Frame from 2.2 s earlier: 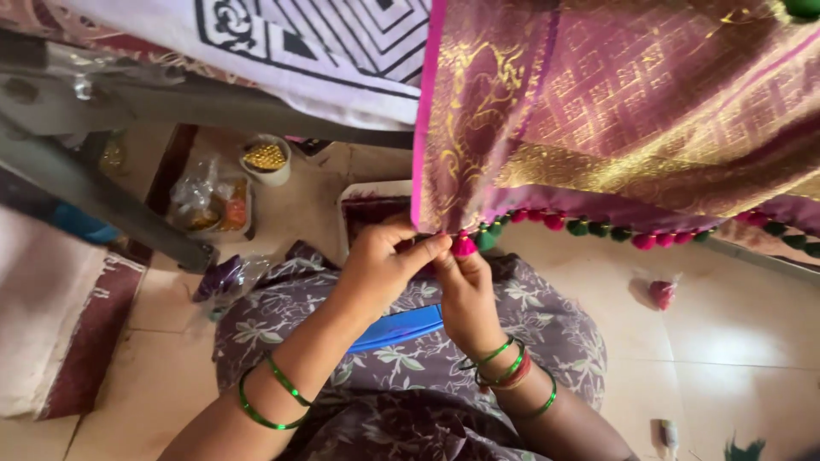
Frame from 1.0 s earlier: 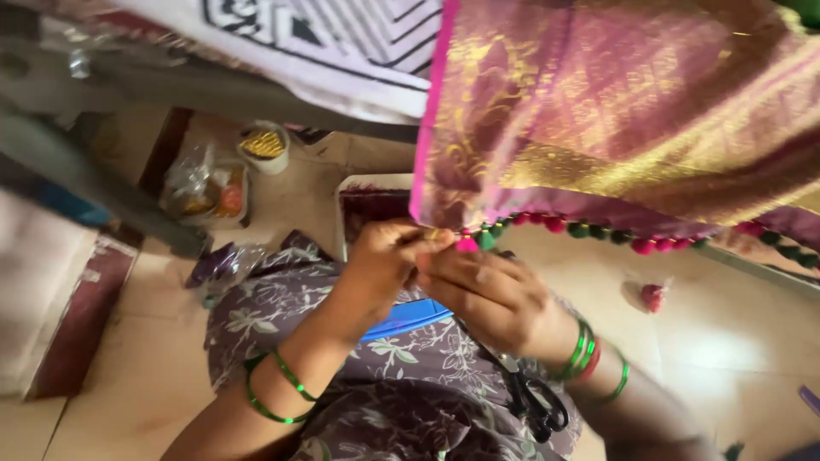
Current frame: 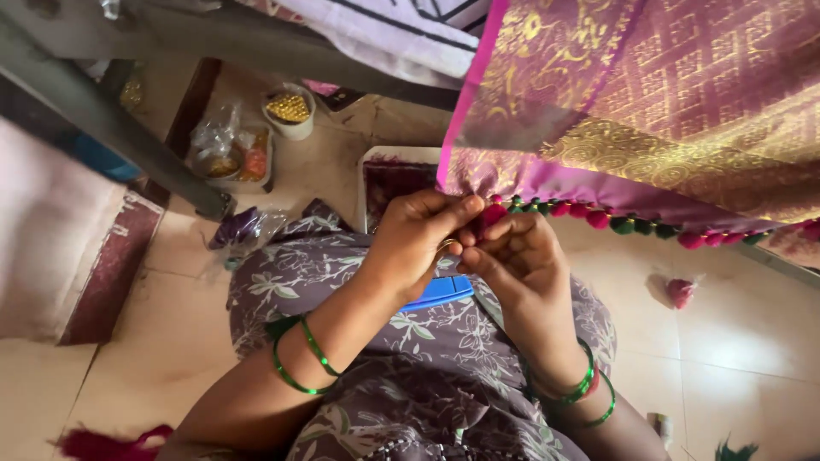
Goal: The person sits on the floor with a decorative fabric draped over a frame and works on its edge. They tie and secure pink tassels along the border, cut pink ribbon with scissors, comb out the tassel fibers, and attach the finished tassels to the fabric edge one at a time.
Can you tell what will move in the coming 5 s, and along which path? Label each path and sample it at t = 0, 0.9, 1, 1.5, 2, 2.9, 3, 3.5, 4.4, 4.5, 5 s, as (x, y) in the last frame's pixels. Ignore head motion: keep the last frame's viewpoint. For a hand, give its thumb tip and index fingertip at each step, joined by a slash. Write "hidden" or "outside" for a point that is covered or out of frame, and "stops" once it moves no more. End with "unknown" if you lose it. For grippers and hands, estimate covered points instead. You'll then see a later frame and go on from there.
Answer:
pink and gold saree with tasselled border: (647, 102) (653, 93) (651, 85) (657, 49) (654, 60) (652, 59) (645, 60) (652, 70) (640, 85) stops
pink thread tassel: (471, 230) (462, 224) (459, 222) (444, 210) (429, 199) (420, 204) (419, 204) (414, 207) (420, 211) (426, 215) (448, 211)
left hand: (471, 202)/(476, 213) (478, 208)/(473, 223) (478, 217)/(474, 225) (453, 201)/(461, 199) (457, 193)/(456, 195) (437, 194)/(442, 180) (443, 194)/(442, 181) (447, 199)/(451, 195) (452, 202)/(442, 194) (455, 209)/(440, 202) (447, 197)/(438, 194)
right hand: (473, 256)/(490, 236) (505, 260)/(499, 253) (529, 214)/(523, 214) (448, 169)/(429, 167) (450, 159)/(442, 146) (454, 150)/(445, 152) (445, 154)/(440, 146) (495, 209)/(480, 211) (474, 198)/(467, 193) (472, 196)/(464, 194) (468, 192)/(465, 191)

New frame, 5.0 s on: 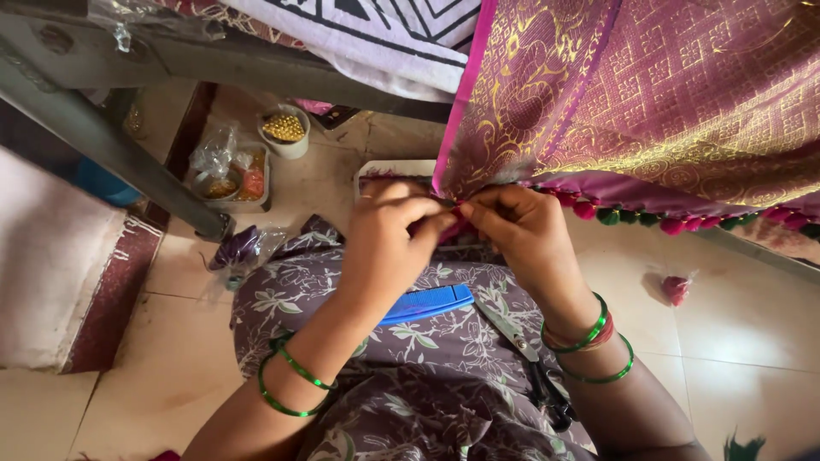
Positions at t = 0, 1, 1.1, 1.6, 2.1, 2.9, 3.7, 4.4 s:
pink and gold saree with tasselled border: (628, 102) (620, 104) (622, 106) (616, 104) (622, 102) (619, 110) (610, 109) (612, 106)
left hand: (448, 215)/(439, 212) (455, 226)/(448, 221) (451, 223)/(446, 223) (453, 226)/(449, 223) (457, 248)/(455, 236) (435, 210)/(426, 209) (448, 220)/(447, 209) (449, 227)/(439, 220)
right hand: (468, 209)/(464, 207) (481, 212)/(469, 195) (470, 215)/(463, 197) (469, 223)/(469, 209) (467, 224)/(471, 218) (481, 221)/(467, 210) (474, 214)/(470, 202) (465, 214)/(459, 199)

